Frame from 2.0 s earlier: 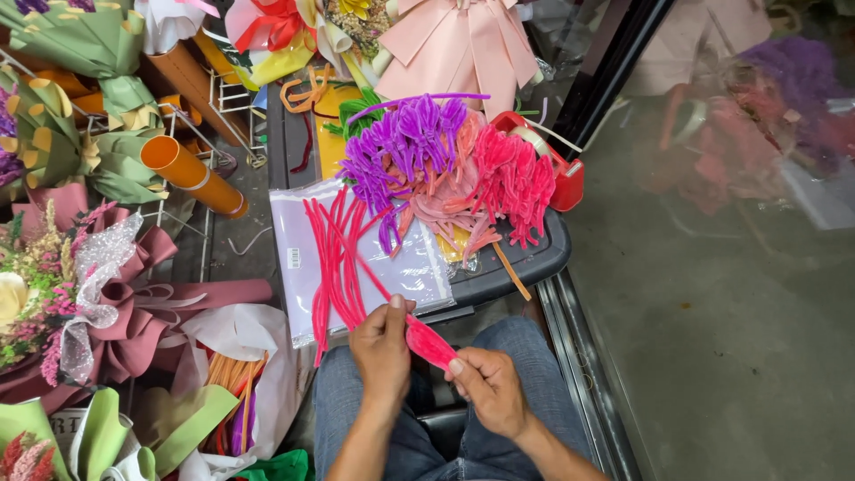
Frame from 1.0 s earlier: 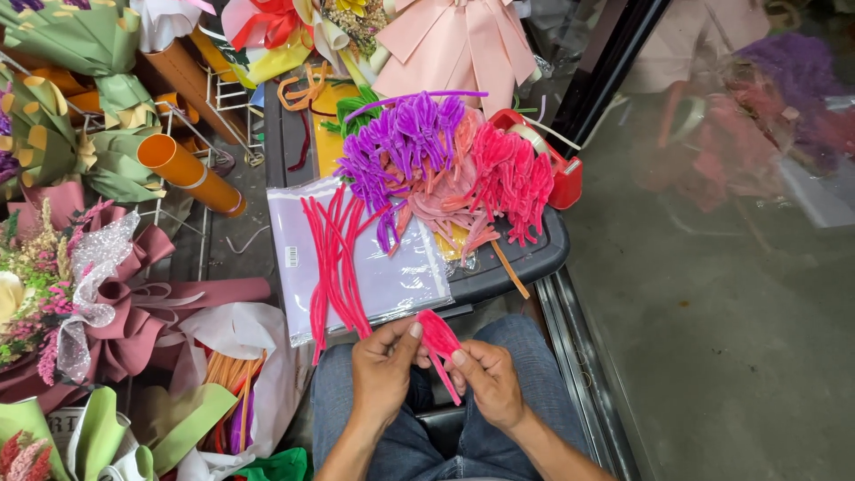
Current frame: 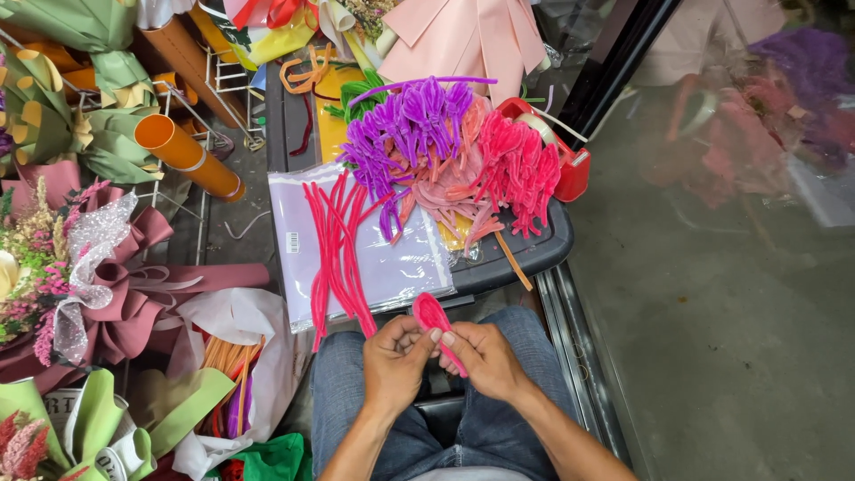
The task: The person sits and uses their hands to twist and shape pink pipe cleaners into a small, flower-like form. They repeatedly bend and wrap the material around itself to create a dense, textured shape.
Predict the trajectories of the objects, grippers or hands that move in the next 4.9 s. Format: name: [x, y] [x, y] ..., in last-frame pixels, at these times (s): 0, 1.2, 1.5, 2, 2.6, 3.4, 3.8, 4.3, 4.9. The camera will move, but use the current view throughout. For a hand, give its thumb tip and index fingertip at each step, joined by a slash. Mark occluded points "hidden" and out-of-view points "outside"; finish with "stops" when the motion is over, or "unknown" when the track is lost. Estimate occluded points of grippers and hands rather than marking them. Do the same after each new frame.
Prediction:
pink pipe cleaner petal: [433, 321] [434, 331] [434, 328] [433, 332] [436, 336] [433, 340] [442, 367] [441, 341] [433, 336]
left hand: [438, 331]/[433, 328] [424, 321]/[430, 327] [422, 315]/[427, 311] [416, 309]/[417, 330] [416, 305]/[430, 339] [417, 316]/[419, 296] [454, 378]/[452, 366] [433, 345]/[436, 345] [430, 335]/[437, 340]
right hand: [443, 336]/[438, 355] [447, 348]/[451, 371] [446, 341]/[449, 367] [448, 351]/[450, 374] [449, 356]/[447, 377] [445, 358]/[448, 382] [449, 367]/[465, 389] [456, 348]/[450, 344] [442, 342]/[437, 348]

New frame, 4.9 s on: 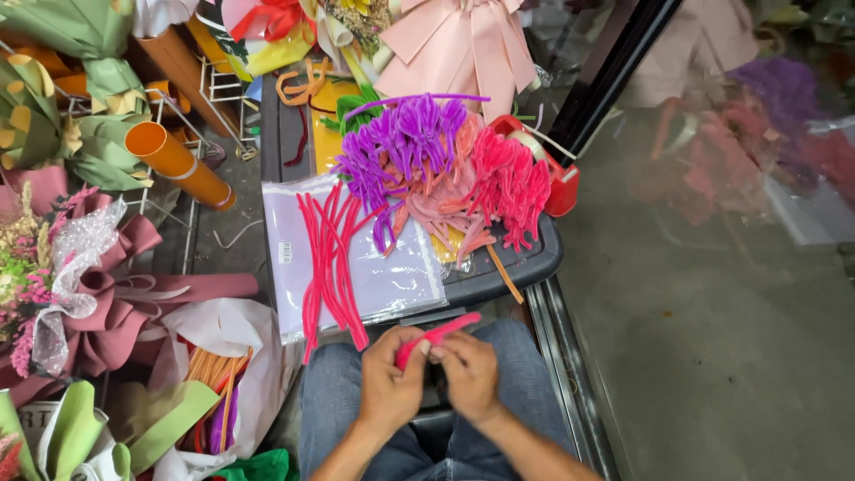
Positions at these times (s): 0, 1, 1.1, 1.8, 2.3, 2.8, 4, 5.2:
pink pipe cleaner petal: [425, 342] [447, 367] [422, 359] [424, 357] [419, 362] [415, 374] [436, 365] [437, 360]
left hand: [423, 341]/[429, 346] [443, 369]/[448, 372] [430, 356]/[435, 352] [439, 356]/[441, 353] [435, 365]/[437, 368] [431, 385]/[430, 385] [435, 340]/[429, 373] [436, 361]/[440, 372]
right hand: [434, 348]/[429, 355] [433, 343]/[451, 369] [436, 335]/[442, 333] [445, 345]/[453, 371] [438, 373]/[446, 385] [430, 393]/[432, 407] [441, 380]/[422, 386] [445, 347]/[440, 354]

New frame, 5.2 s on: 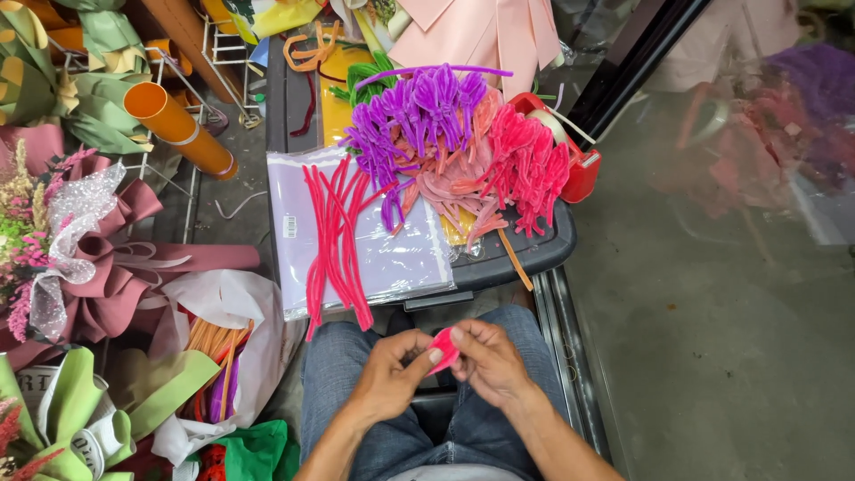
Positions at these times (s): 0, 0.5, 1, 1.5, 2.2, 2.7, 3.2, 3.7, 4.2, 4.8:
pink pipe cleaner petal: [444, 349] [443, 346] [454, 360] [457, 350] [449, 351] [445, 351] [439, 329] [438, 341] stops
left hand: [443, 350]/[446, 361] [437, 350]/[439, 358] [444, 381]/[446, 382] [448, 379]/[452, 377] [440, 336]/[444, 339] [438, 335]/[443, 340] [426, 319]/[432, 320] [431, 316]/[431, 327] [423, 311]/[447, 321] [434, 312]/[413, 347]
right hand: [452, 335]/[446, 343] [455, 329]/[451, 334] [465, 334]/[463, 352] [476, 322]/[460, 339] [449, 339]/[447, 354] [449, 336]/[447, 363] [438, 339]/[422, 331] [447, 363]/[440, 382] [449, 362]/[442, 388] [446, 368]/[438, 390]

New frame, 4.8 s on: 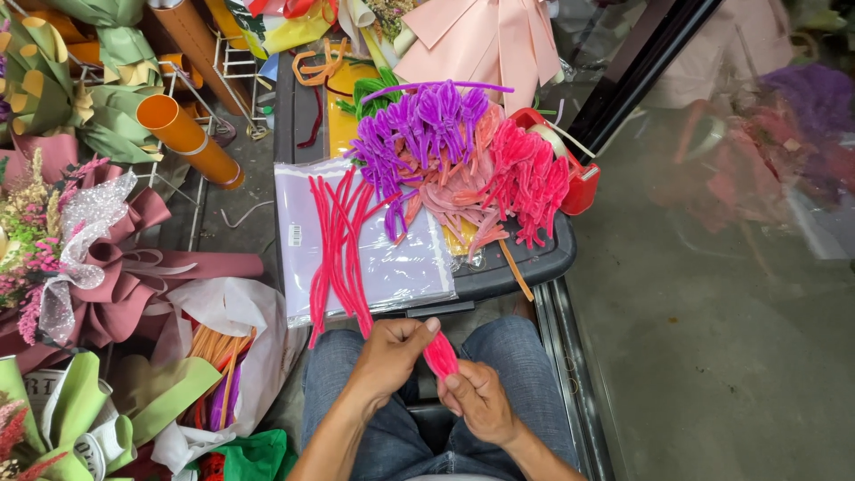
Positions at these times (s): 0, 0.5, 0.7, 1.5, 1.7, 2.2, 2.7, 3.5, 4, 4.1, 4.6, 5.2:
pink pipe cleaner petal: [440, 354] [441, 358] [443, 355] [440, 347] [443, 344] [442, 338] [443, 333] [443, 352] [447, 343] [448, 340] [449, 337] [438, 343]
left hand: [436, 321]/[415, 355] [441, 327]/[435, 355] [439, 325]/[437, 359] [427, 317]/[430, 342] [424, 318]/[443, 337] [438, 329]/[434, 346] [435, 319]/[429, 344] [434, 328]/[451, 324] [440, 324]/[442, 326] [441, 323]/[445, 321] [442, 317]/[443, 328] [430, 324]/[448, 323]
right hand: [448, 377]/[440, 398] [445, 378]/[434, 389] [448, 377]/[434, 385] [449, 365]/[433, 372] [455, 366]/[437, 376] [445, 356]/[436, 373] [448, 349]/[441, 370] [446, 344]/[436, 360] [439, 347]/[435, 362] [440, 345]/[436, 364] [444, 342]/[447, 364] [433, 349]/[434, 369]

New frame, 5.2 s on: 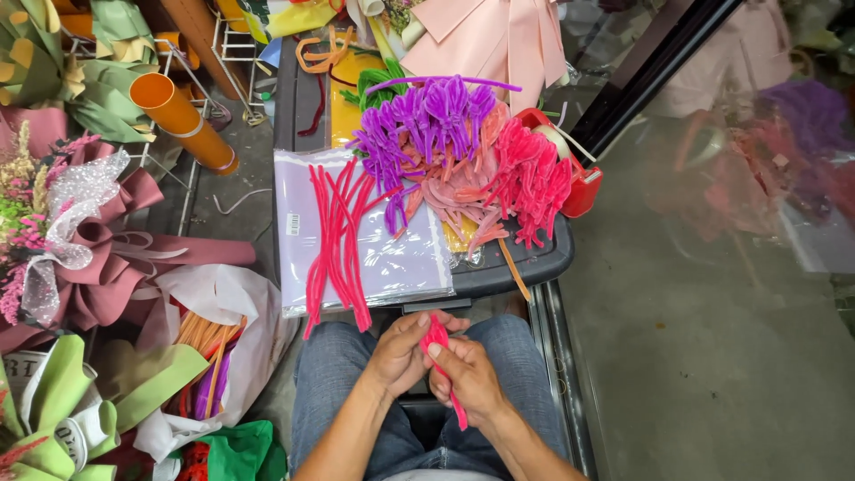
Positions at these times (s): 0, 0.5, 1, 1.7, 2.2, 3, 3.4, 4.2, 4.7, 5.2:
pink pipe cleaner petal: [436, 339] [433, 342] [431, 340] [431, 336] [429, 336] [433, 339] [436, 336] [436, 346] [439, 355] [451, 328]
left hand: [428, 320]/[446, 320] [427, 320]/[446, 320] [424, 315]/[443, 320] [433, 310]/[435, 319] [435, 300]/[427, 322] [438, 304]/[431, 324] [441, 321]/[442, 325] [448, 331]/[448, 335] [449, 337]/[451, 349] [448, 355]/[449, 350]
right hand: [430, 346]/[430, 365] [429, 346]/[428, 366] [432, 346]/[429, 364] [436, 349]/[417, 357] [429, 351]/[415, 353] [439, 351]/[424, 344] [444, 346]/[442, 345] [435, 357]/[434, 354] [439, 369]/[438, 377] [449, 337]/[442, 339]

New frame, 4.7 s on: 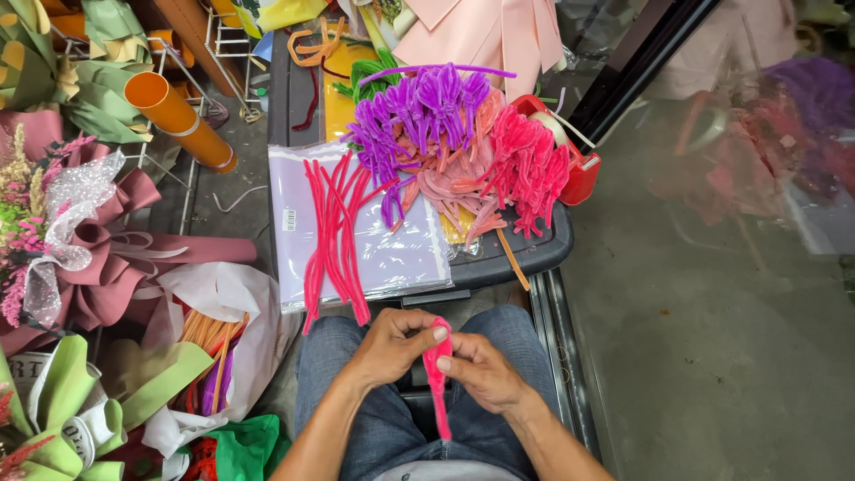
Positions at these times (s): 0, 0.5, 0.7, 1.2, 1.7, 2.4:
pink pipe cleaner petal: [437, 347] [450, 320] [449, 325] [449, 330] [441, 318] [439, 330]
left hand: [447, 329]/[449, 341] [447, 346]/[448, 342] [444, 352]/[455, 343] [443, 351]/[454, 346] [439, 346]/[444, 340] [426, 302]/[445, 307]
right hand: [437, 361]/[436, 369] [447, 329]/[441, 331] [447, 335]/[440, 335] [460, 314]/[456, 324] [474, 311]/[446, 301] [444, 346]/[434, 357]

